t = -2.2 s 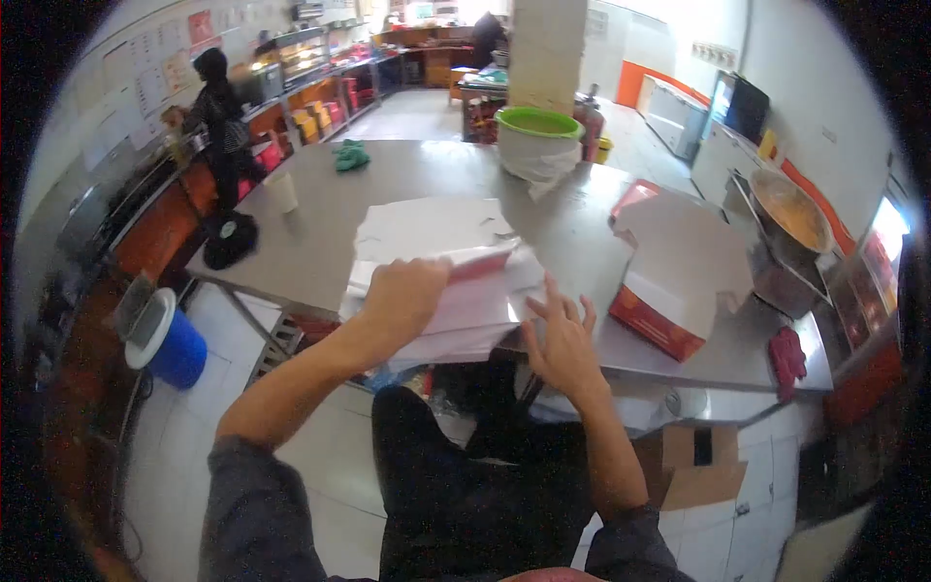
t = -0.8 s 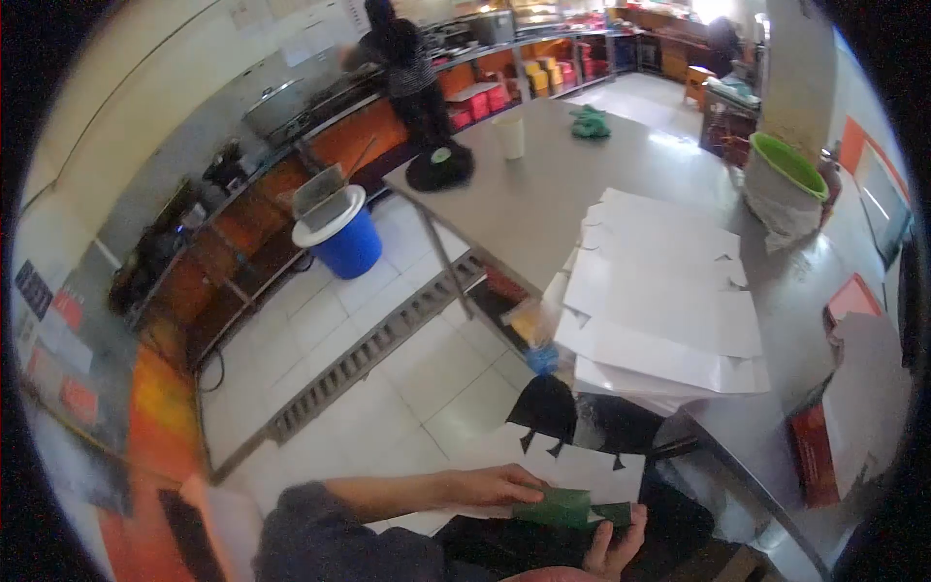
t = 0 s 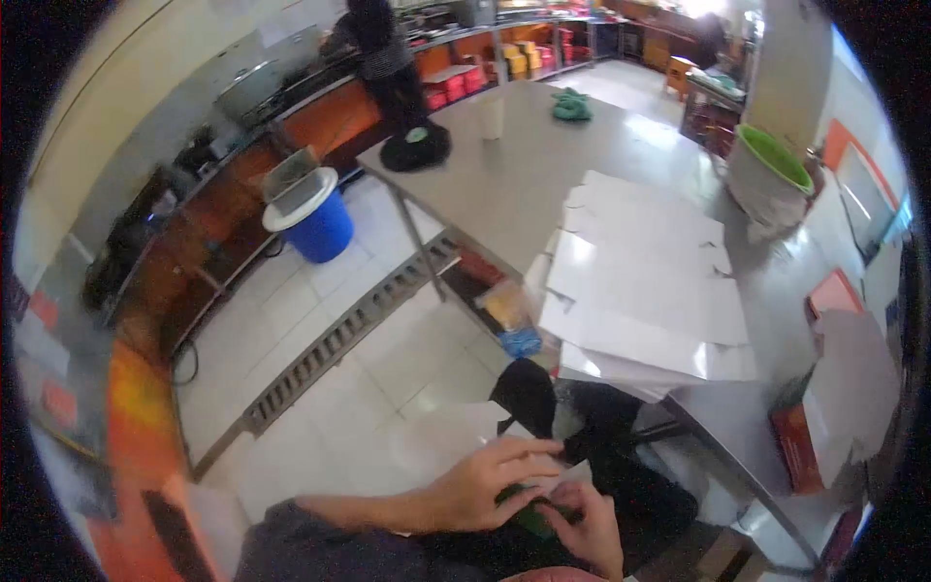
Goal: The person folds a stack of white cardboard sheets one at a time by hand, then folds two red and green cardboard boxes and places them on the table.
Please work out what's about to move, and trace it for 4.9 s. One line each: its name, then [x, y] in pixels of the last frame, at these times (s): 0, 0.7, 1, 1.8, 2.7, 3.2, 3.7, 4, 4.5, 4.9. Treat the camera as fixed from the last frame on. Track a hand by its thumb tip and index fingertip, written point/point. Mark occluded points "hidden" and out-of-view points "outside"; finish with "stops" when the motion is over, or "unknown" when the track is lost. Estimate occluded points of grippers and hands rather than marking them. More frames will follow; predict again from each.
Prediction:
red and green cardboard box with white inside: [502, 451] [425, 405] [439, 381] [526, 411] [532, 484] [547, 451] [504, 423] [528, 426] [524, 432] [557, 423]
left hand: [546, 502]/[556, 488] [380, 425]/[370, 408] [409, 408]/[381, 380] [475, 430]/[470, 412] [481, 466]/[477, 443] [477, 475]/[474, 460] [457, 462]/[460, 442] [485, 461]/[479, 451] [517, 453]/[518, 413] [525, 448]/[527, 420]
right hand: [547, 508]/[552, 487] [399, 428]/[390, 415] [494, 400]/[480, 390] [517, 445]/[526, 447] [486, 480]/[492, 463] [494, 480]/[497, 463] [555, 478]/[599, 456] [547, 477]/[580, 449] [552, 498]/[579, 470] [562, 495]/[557, 468]

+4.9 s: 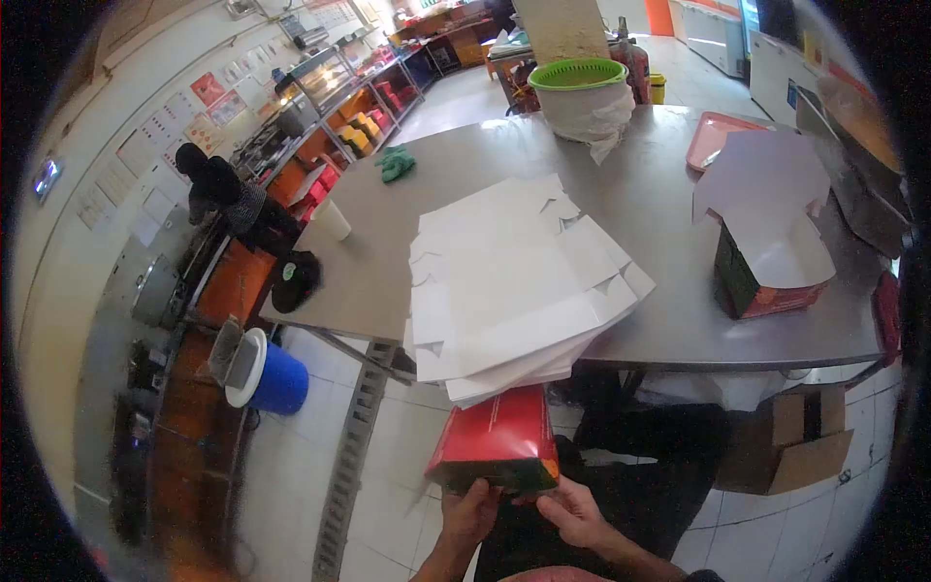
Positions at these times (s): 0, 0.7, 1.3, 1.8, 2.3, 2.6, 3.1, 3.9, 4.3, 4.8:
red and green cardboard box with white inside: [498, 444] [508, 440] [521, 446] [555, 449] [568, 464] [567, 446] [529, 482] [749, 473] [846, 454] [733, 261]
red and green cardboard box with white inside: [767, 228] [767, 228] [767, 228] [767, 228] [767, 228] [767, 228] [767, 228] [767, 228] [761, 262] [705, 382]
left hand: [482, 478]/[473, 455] [492, 474]/[474, 449] [530, 481]/[523, 473] [502, 479]/[514, 485] [513, 480]/[534, 478] [530, 465]/[540, 462] [570, 486]/[573, 470] [778, 319]/[782, 233] [752, 352]/[751, 351] [690, 413]/[710, 409]
right hand: [540, 499]/[525, 478] [580, 470]/[557, 478] [541, 485]/[538, 491] [565, 476]/[560, 467] [545, 494]/[555, 473] [548, 494]/[543, 480] [581, 509]/[613, 448] [787, 489]/[780, 467] [861, 450]/[865, 416] [788, 297]/[801, 285]

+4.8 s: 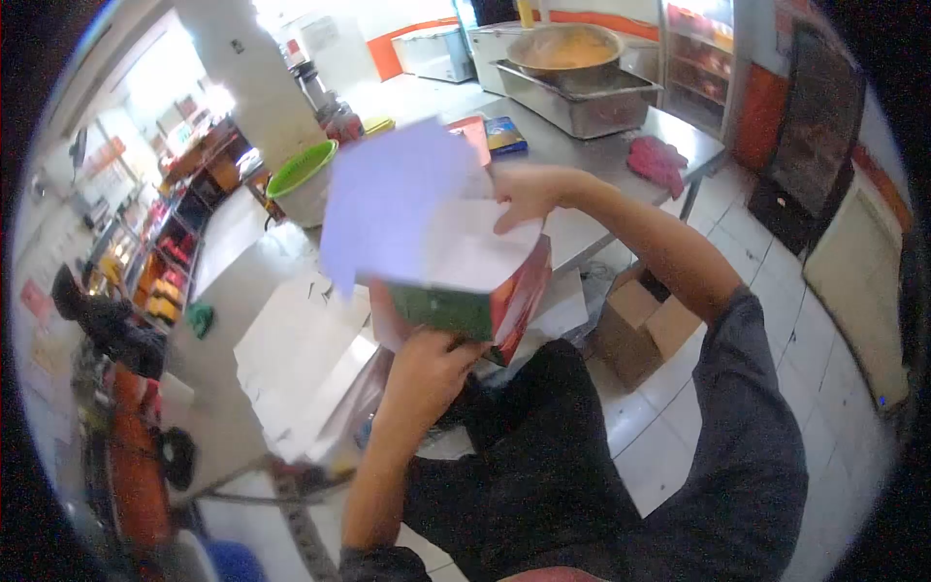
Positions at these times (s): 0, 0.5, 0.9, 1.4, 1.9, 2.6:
red and green cardboard box with white inside: [444, 240] [446, 258] [430, 272] [429, 287] [432, 276] [441, 283]
red and green cardboard box with white inside: [487, 332] [492, 342] [500, 350] hidden hidden hidden
left hand: [468, 357]/[480, 345] [464, 365]/[462, 355] [467, 369]/[467, 358] [468, 381]/[463, 370] [403, 341]/[392, 330] [408, 353]/[395, 339]
right hand: [502, 231]/[514, 214] [493, 228]/[501, 204] [477, 333]/[493, 317] [484, 353]/[497, 339] [421, 333]/[442, 310] [435, 346]/[439, 335]

